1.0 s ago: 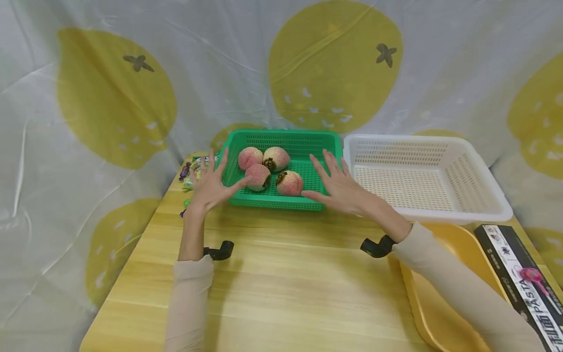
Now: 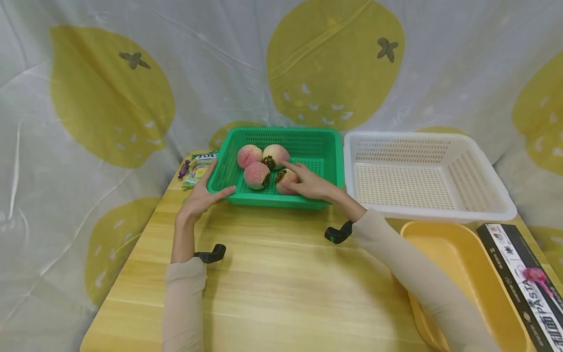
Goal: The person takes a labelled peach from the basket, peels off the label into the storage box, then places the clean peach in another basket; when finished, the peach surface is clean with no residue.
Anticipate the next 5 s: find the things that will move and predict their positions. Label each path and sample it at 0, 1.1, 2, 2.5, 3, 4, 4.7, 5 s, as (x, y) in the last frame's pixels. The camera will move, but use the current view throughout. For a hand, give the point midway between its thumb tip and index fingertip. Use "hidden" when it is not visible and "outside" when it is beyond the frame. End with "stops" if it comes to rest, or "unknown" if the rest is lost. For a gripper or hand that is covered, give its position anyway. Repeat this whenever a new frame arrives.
pink and yellow peach: (288, 182) (293, 182) (301, 177) (320, 238) (325, 245) stops
black and gold fruit label: (281, 176) (287, 178) (300, 168) (321, 229) (323, 236) (325, 239) stops
left hand: (217, 173) (217, 172) (217, 171) (218, 171) (218, 171) (295, 223) (322, 241) (325, 242)
right hand: (275, 171) (278, 177) (291, 167) (314, 227) (316, 234) (321, 238) (328, 234) (328, 232)

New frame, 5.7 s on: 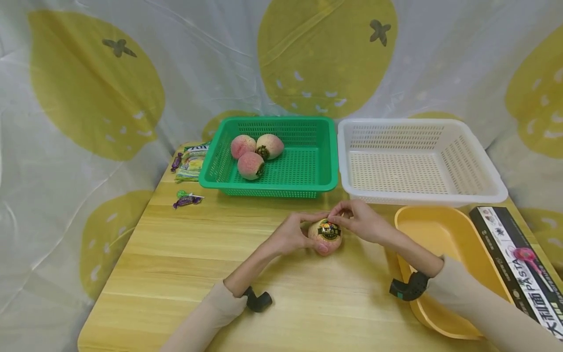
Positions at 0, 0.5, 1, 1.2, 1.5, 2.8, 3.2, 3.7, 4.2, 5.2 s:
pink and yellow peach: (325, 238) (326, 237) (326, 236) (326, 236) (325, 236) (325, 236) (326, 235) (326, 235) (356, 205) (386, 179)
black and gold fruit label: (329, 230) (332, 228) (333, 227) (355, 215) (410, 220) (410, 238) stops
left hand: (322, 232) (322, 231) (323, 230) (321, 230) (322, 231) (323, 230) (323, 230) (323, 230) (353, 201) (387, 173)
right hand: (325, 222) (326, 219) (332, 218) (352, 208) (406, 213) (440, 207) (478, 147) (481, 147) (477, 152) (478, 152)

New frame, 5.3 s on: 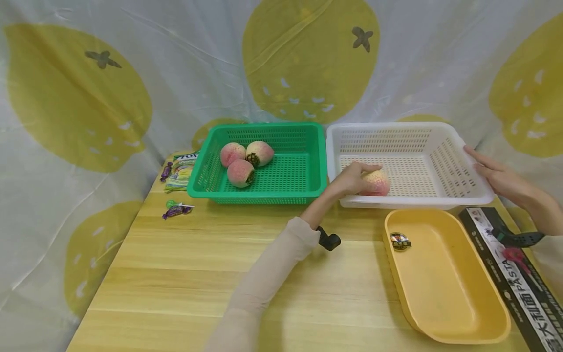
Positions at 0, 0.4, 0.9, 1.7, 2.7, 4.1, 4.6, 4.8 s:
pink and yellow peach: (375, 183) (378, 187) (359, 189) stops
left hand: (376, 177) (375, 180) (345, 159) (196, 173) (200, 175) stops

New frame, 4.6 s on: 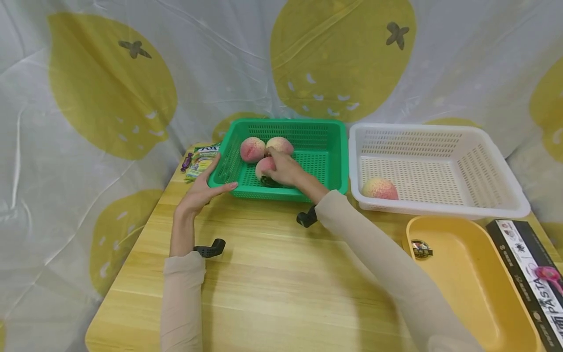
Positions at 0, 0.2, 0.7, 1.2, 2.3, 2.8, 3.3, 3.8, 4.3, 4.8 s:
pink and yellow peach: (267, 171) (269, 172) (280, 173) (305, 174) (340, 244) (344, 246) (347, 245) (346, 245) (342, 248) (338, 246)
black and gold fruit label: (267, 181) (268, 180) (272, 182) (296, 175) (329, 241) (334, 240) (341, 237) (341, 235) (337, 239) (335, 236)
left hand: (221, 168) (221, 168) (220, 168) (220, 168) (219, 168) (213, 162) (285, 203) (335, 238) (330, 241) (328, 239)
right hand: (256, 160) (255, 164) (269, 166) (304, 164) (334, 231) (337, 230) (344, 230) (346, 231) (341, 239) (336, 234)

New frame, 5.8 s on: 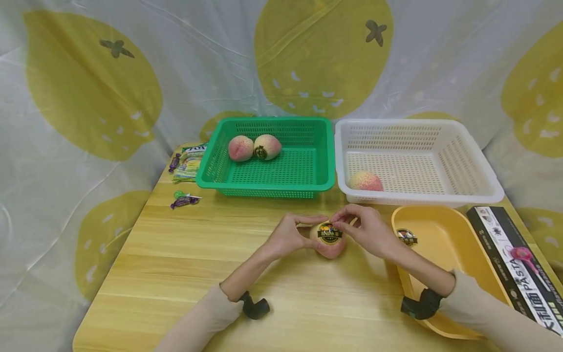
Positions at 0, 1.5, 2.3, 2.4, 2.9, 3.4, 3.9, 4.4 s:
pink and yellow peach: (328, 240) (326, 236) (327, 236) (327, 236) (327, 236) (328, 235) (353, 219) (381, 158)
black and gold fruit label: (330, 233) (432, 233) (427, 249) stops
left hand: (321, 233) (318, 230) (317, 230) (318, 230) (319, 230) (323, 230) (345, 209) (373, 151)
right hand: (329, 225) (430, 224) (426, 228) (432, 222) (480, 150) (476, 152) (477, 158) (478, 158)

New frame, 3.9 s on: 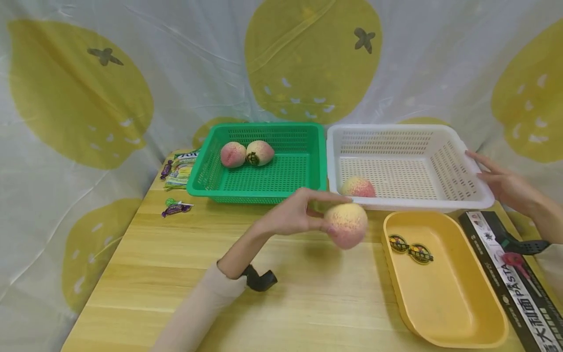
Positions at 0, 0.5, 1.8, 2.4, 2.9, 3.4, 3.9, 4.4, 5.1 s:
pink and yellow peach: (346, 225) (373, 163) (372, 170) stops
left hand: (338, 215) (365, 156) (367, 162) (252, 149) (197, 170) stops

